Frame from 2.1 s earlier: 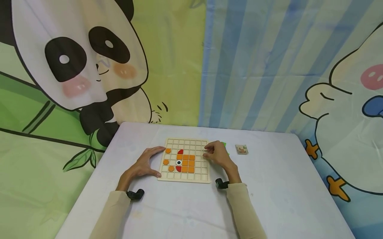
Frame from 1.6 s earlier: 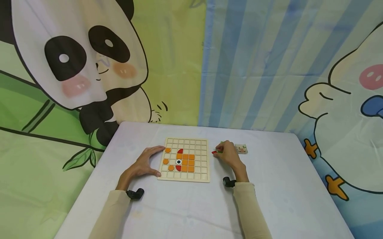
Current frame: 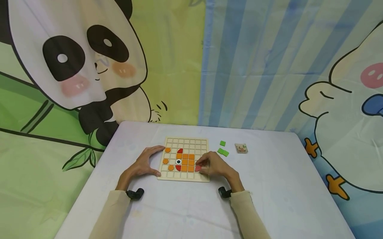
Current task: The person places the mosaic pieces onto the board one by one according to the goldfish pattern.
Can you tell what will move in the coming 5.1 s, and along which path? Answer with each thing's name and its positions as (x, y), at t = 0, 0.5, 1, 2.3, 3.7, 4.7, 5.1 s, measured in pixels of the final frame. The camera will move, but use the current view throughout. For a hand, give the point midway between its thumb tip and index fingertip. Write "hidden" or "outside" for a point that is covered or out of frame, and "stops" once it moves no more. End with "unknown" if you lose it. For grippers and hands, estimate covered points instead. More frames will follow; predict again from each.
green square mosaic piece: (226, 153) (226, 153) (226, 153) (227, 157) (204, 152) stops
right hand: (196, 169) (196, 170) (195, 169) (225, 158) (202, 152) (220, 152) (214, 150)

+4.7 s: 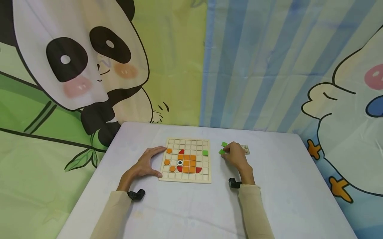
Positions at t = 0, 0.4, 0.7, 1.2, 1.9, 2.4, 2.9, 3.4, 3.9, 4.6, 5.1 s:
green square mosaic piece: (222, 152) (215, 151) (207, 152) (203, 152) (200, 152) stops
green square mosaic piece: (224, 144) (224, 144) (224, 144) (224, 144) (224, 144) (224, 144) (224, 144) (226, 143) (224, 147) (206, 146) (202, 147)
right hand: (221, 153) (215, 151) (208, 153) (202, 153) (199, 153) (198, 153) (219, 145) (222, 145) (222, 147) (204, 147) (200, 147)

